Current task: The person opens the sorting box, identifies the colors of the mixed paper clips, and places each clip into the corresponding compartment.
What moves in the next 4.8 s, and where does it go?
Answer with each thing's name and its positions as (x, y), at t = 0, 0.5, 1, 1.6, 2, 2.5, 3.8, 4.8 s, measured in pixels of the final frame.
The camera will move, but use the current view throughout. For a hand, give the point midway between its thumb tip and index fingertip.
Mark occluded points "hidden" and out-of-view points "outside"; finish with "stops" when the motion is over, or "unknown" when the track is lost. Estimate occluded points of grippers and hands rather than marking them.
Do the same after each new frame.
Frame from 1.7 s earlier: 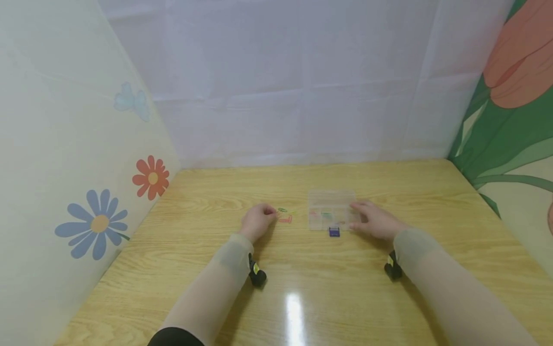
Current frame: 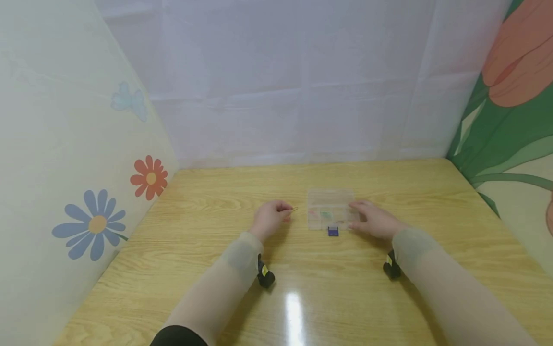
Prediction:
red paper clip: (295, 210) (301, 209) (310, 209) (322, 208) (327, 209) (332, 212) (340, 221) hidden
left hand: (282, 211) (289, 211) (298, 210) (309, 210) (314, 211) (320, 213) (331, 218) (316, 213)

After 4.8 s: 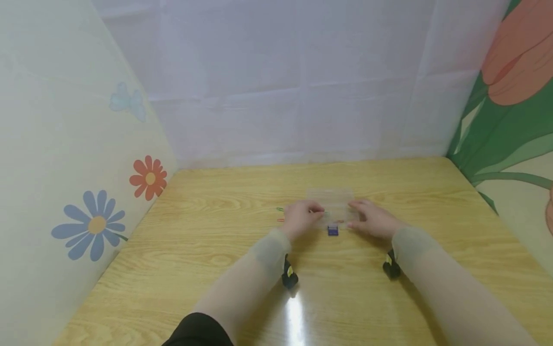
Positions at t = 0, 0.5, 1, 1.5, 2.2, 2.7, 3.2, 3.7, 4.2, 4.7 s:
pink paper clip: (282, 220) (282, 220) (282, 220) (282, 220) (282, 220) (283, 220) (284, 220) (284, 219) (285, 216) (291, 213)
left hand: (315, 212) (299, 211) (282, 209) (272, 213) (274, 220) (274, 221) (273, 221) (273, 222) (274, 217) (280, 212)

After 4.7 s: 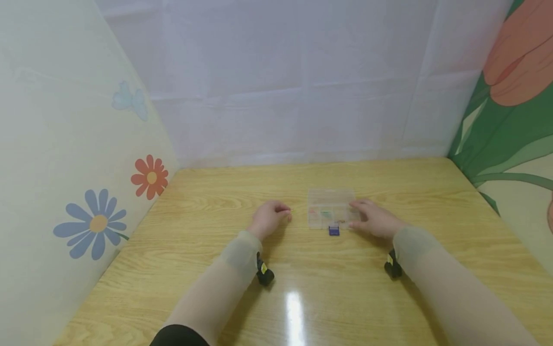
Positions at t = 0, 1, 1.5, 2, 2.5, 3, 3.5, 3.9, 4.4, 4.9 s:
pink paper clip: (292, 212) (309, 211) (317, 212) (319, 211) (318, 209) (314, 208) (314, 209) (314, 212) hidden hidden
left hand: (281, 212) (297, 211) (305, 211) (308, 212) (308, 209) (304, 206) (304, 208) (304, 207) (300, 206) (290, 206)

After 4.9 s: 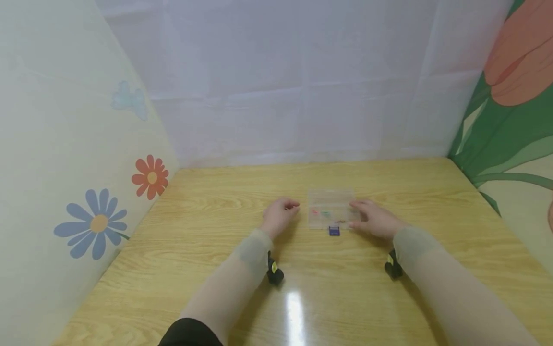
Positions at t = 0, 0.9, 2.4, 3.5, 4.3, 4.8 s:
green paper clip: hidden (284, 210) (284, 209) (284, 210) (287, 205) (295, 204)
left hand: (290, 206) (274, 209) (274, 212) (272, 212) (274, 208) (282, 207)

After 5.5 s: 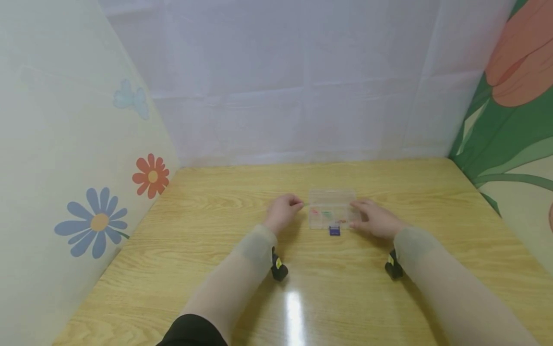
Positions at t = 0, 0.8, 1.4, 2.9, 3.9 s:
green paper clip: (307, 204) (317, 204) (322, 204) (327, 208) hidden
left hand: (293, 205) (305, 205) (310, 205) (315, 207) (316, 208)

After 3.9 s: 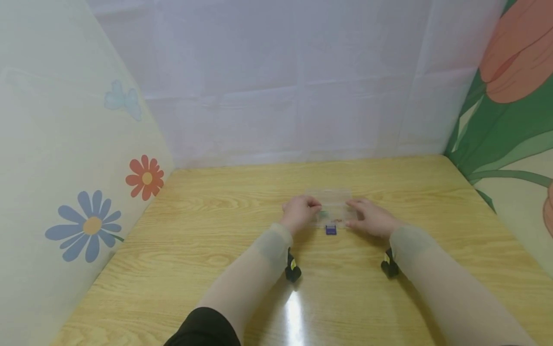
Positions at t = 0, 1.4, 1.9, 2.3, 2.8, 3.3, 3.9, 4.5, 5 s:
pink paper clip: hidden hidden hidden (287, 218) (289, 218) (288, 219) (288, 219) (289, 213) (293, 208)
left hand: (312, 207) (288, 205) (278, 212) (277, 215) (278, 219) (278, 219) (279, 218) (280, 213) (283, 210)

